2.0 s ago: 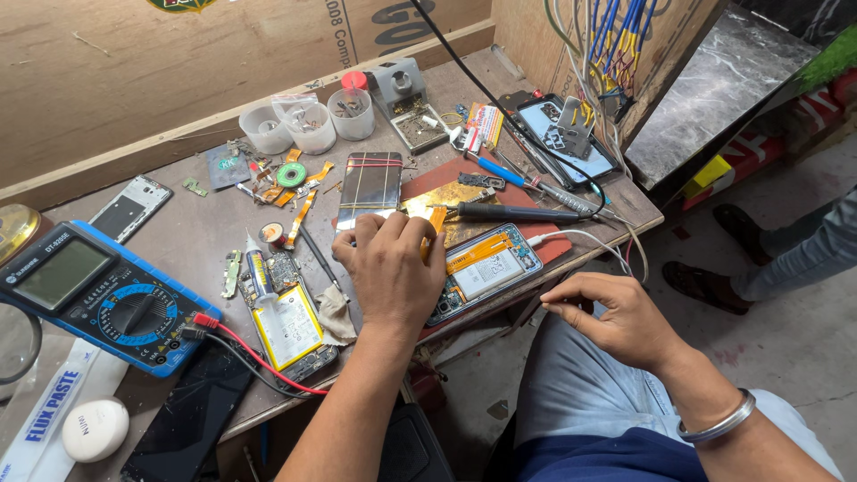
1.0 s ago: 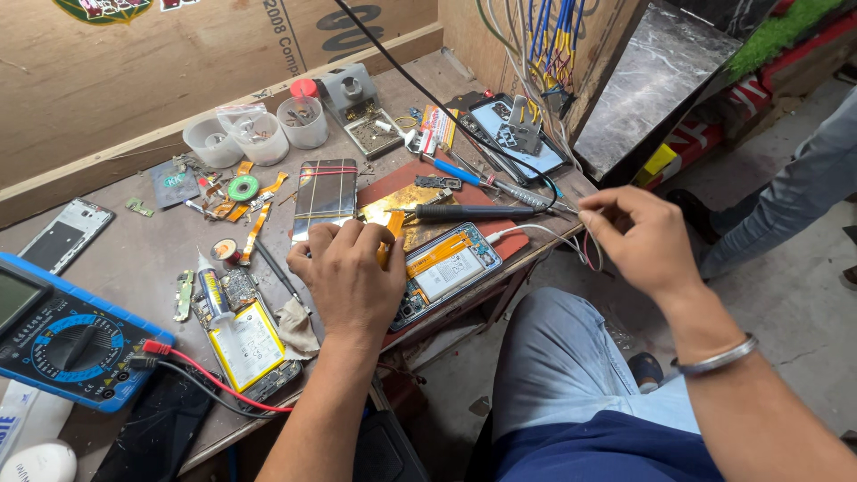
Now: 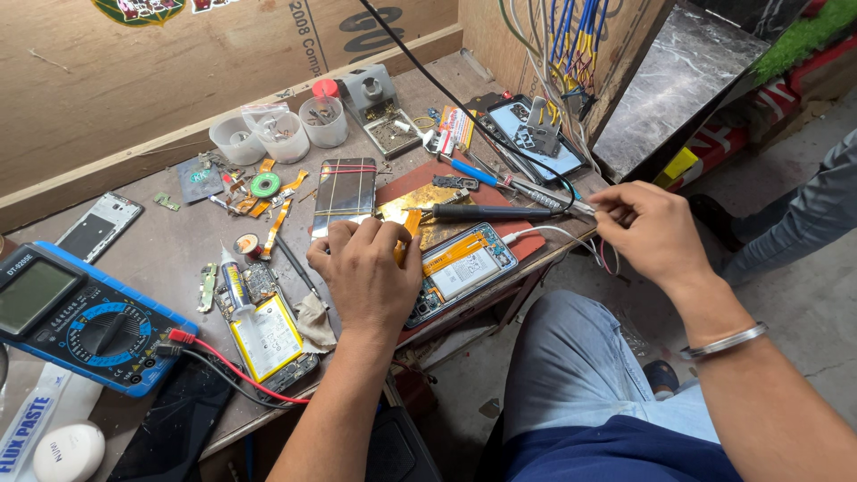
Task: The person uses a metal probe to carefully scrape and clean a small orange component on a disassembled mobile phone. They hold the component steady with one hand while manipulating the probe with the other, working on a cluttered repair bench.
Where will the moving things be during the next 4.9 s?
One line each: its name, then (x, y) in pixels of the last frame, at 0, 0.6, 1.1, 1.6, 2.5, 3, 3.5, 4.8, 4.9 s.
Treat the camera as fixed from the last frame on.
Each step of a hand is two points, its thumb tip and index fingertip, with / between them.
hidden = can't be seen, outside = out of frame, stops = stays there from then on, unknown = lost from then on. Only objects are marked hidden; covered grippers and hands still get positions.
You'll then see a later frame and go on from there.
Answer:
thin metal probe: (562, 199) (659, 201) (614, 283) (523, 210) (456, 188) (447, 187) (443, 185) (458, 172) (458, 173)
right hand: (599, 214)/(595, 197) (698, 231)/(710, 231) (649, 351)/(588, 283) (491, 250)/(485, 237) (438, 214)/(436, 209) (432, 215)/(432, 209) (429, 215)/(432, 210) (430, 189)/(430, 187) (431, 191)/(431, 187)

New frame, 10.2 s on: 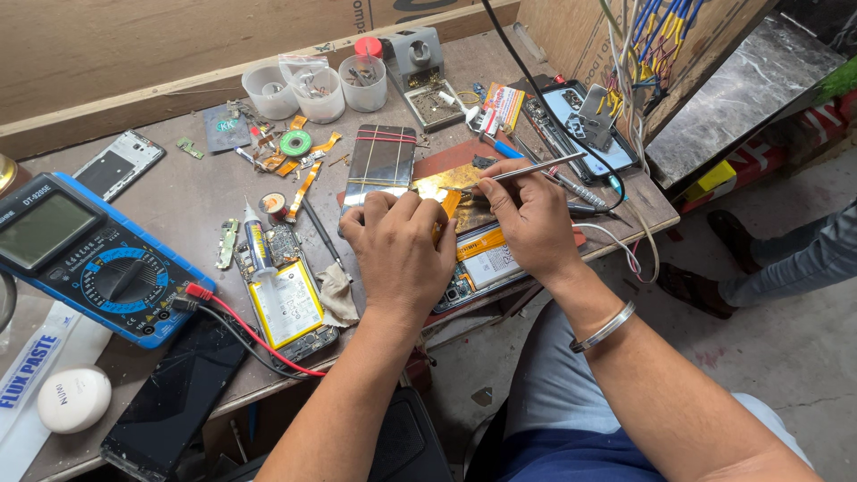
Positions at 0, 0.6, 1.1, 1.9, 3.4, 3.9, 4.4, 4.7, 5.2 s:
right hand: (486, 182)/(483, 176) (486, 181)/(484, 177) (485, 183)/(483, 178) (483, 182)/(482, 177) (497, 191)/(499, 188) (491, 199)/(494, 194) (485, 203)/(488, 198) stops

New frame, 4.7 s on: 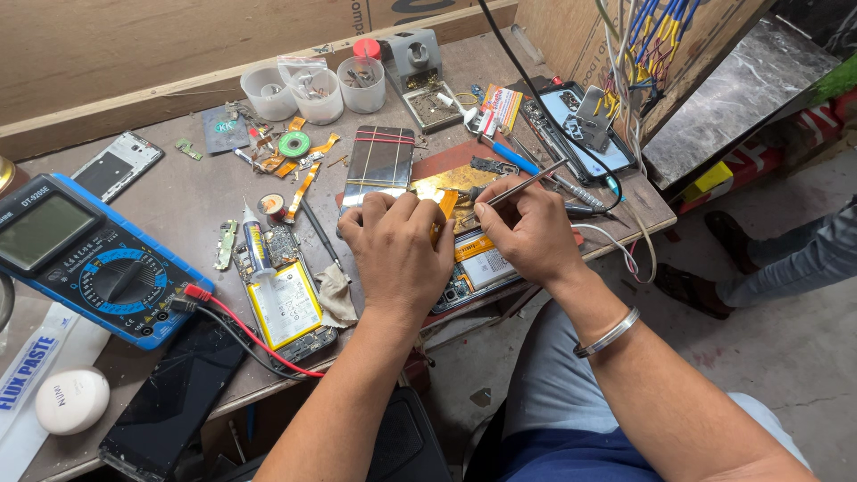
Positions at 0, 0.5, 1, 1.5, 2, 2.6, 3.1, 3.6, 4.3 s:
thin metal probe: (516, 189) (517, 188) (521, 188) (534, 170) (520, 157) (515, 156) (514, 156) (525, 154) (521, 152)
right hand: (481, 207)/(484, 203) (482, 206)/(484, 203) (484, 207)/(487, 202) (490, 186)/(490, 186) (478, 167)/(480, 171) (476, 167)/(478, 170) (475, 167)/(479, 170) (482, 164)/(484, 166) (480, 159)/(482, 158)

